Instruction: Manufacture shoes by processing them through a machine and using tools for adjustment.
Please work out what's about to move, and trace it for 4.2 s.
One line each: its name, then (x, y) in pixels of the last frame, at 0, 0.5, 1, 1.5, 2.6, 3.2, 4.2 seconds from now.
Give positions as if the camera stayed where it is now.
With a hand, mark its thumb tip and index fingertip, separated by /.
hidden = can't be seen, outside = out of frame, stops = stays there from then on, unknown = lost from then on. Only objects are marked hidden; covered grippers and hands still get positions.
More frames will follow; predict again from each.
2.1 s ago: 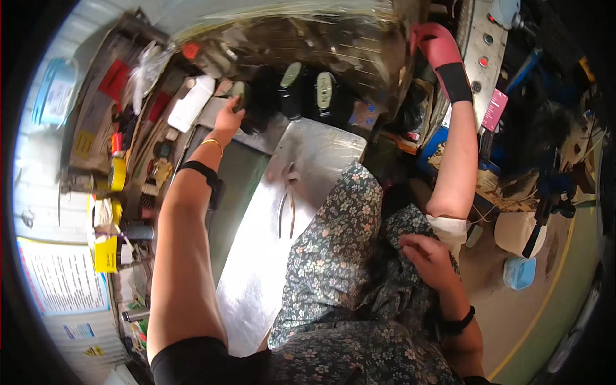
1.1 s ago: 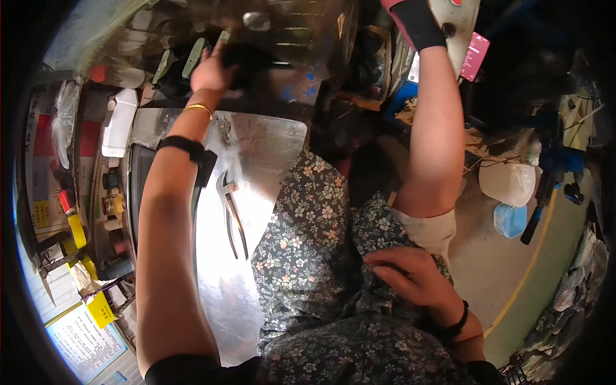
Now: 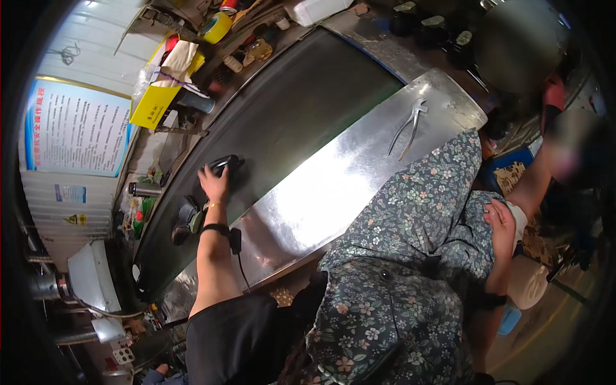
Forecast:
black shoe with white insole on a last: (224, 166) (216, 184) (308, 165) (436, 224) (431, 226) (433, 230) (417, 208)
left hand: (226, 167)/(205, 164) (230, 176)/(207, 178) (299, 208)/(297, 180) (457, 213)/(464, 157) (455, 207)/(455, 165) (451, 204)/(450, 173) (442, 163)/(421, 161)
right hand: (493, 210)/(492, 200) (492, 208)/(490, 199) (445, 193)/(450, 157) (473, 191)/(479, 176) (457, 187)/(463, 168) (467, 211)/(443, 205) (430, 207)/(449, 197)

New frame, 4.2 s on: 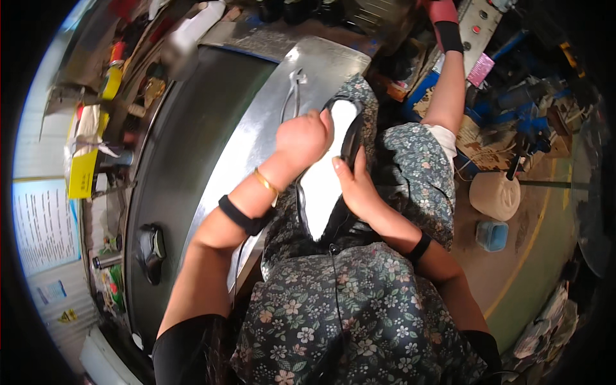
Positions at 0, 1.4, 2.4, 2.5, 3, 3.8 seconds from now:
black shoe with white insole on a last: (329, 168) (336, 180) (299, 187) (300, 183) (348, 15) (364, 22)
left hand: (331, 116)/(313, 124) (347, 121)/(353, 114) (320, 110)/(319, 123) (319, 116)/(317, 124) outside (337, 82)/(339, 61)
right hand: (335, 161)/(358, 145) (355, 124)/(345, 111) (301, 174)/(299, 144) (310, 179)/(304, 153) (428, 154)/(423, 150) (425, 151)/(417, 147)

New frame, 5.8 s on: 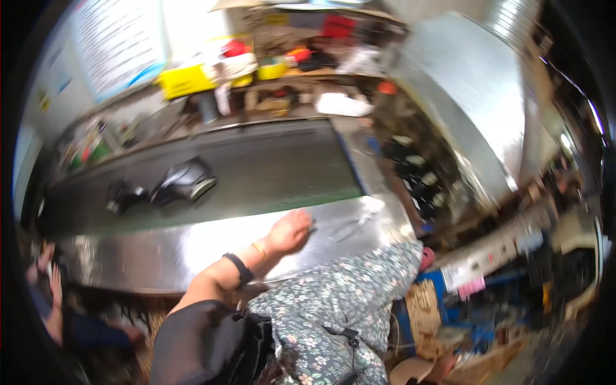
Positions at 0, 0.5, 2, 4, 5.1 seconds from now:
black shoe with white insole on a last: (185, 181) (177, 194) (462, 309) (391, 288) (376, 290)
left hand: (291, 231)/(297, 224) (156, 210)/(147, 204) (393, 277)/(395, 284) (391, 273)/(394, 246) (372, 244)/(382, 250)
right hand: (448, 340)/(454, 341) (467, 312)/(469, 310) (483, 320)/(489, 299) (393, 296)/(393, 288) (369, 306)/(398, 287)

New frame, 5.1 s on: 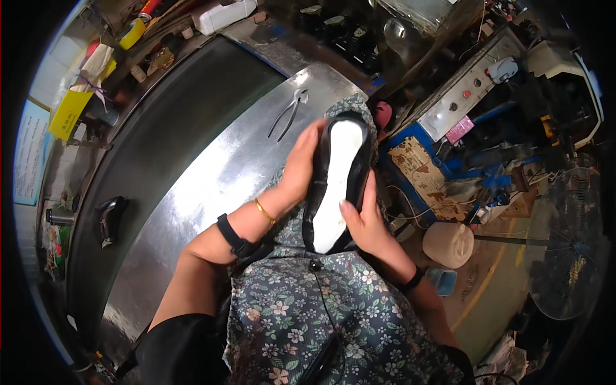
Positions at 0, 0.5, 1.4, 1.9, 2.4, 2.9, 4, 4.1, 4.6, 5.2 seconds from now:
black shoe with white insole on a last: (337, 183) (348, 180) (288, 172) (243, 35) (286, 7) (289, 12) stops
black shoe with white insole on a last: (111, 219) (111, 219) (111, 219) (111, 219) (111, 219) (111, 219) (137, 176) (134, 180) (180, 152) (347, 188)
left hand: (312, 127)/(331, 129) (363, 151)/(371, 134) (297, 120)/(306, 133) (216, 50)/(216, 37) (277, 24)/(266, 14) (226, 68)/(228, 65) (151, 194)/(140, 185) (149, 197)/(138, 187) (175, 174)/(182, 158) (355, 177)/(361, 115)
right hand: (342, 204)/(370, 167) (369, 142)/(357, 136) (295, 216)/(283, 174) (315, 135)/(311, 130) (308, 153)/(301, 137) (307, 151)/(301, 139) (312, 141)/(309, 136) (310, 141)/(307, 135) (297, 129)/(300, 110) (350, 154)/(363, 126)

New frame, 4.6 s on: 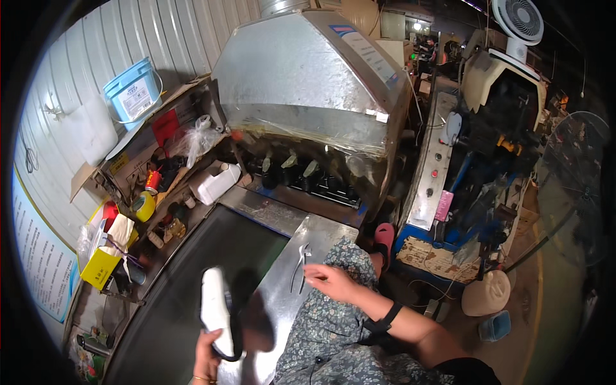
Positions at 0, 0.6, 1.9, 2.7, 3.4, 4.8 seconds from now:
black shoe with white insole on a last: (220, 314) (360, 315) (366, 304) (343, 314) (362, 307) (304, 320)
left hand: (221, 330)/(222, 317) (363, 303)/(351, 259) (360, 276)/(351, 257) (329, 311)/(318, 293) (356, 288)/(354, 270) (281, 298)/(280, 289)
right hand: (310, 281)/(307, 265) (352, 291)/(355, 268) (368, 292)/(376, 276) (349, 317)/(359, 291) (358, 281)/(346, 273) (329, 288)/(322, 281)

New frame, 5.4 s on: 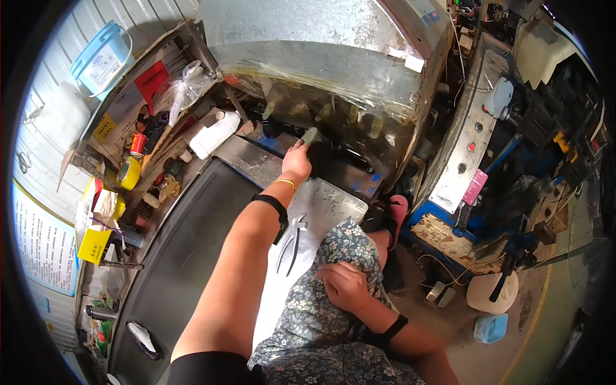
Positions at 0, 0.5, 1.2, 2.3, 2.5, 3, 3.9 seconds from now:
black shoe with white insole on a last: (312, 146) (336, 158) stops
left hand: (319, 159)/(317, 148) (330, 293)/(332, 276) (338, 300)/(339, 282) stops
right hand: (334, 277)/(329, 272) (321, 290)/(318, 281) (316, 300)/(316, 289) (319, 299)/(320, 290) (318, 300)/(320, 291) (318, 299)/(319, 290) (320, 298)/(318, 284)

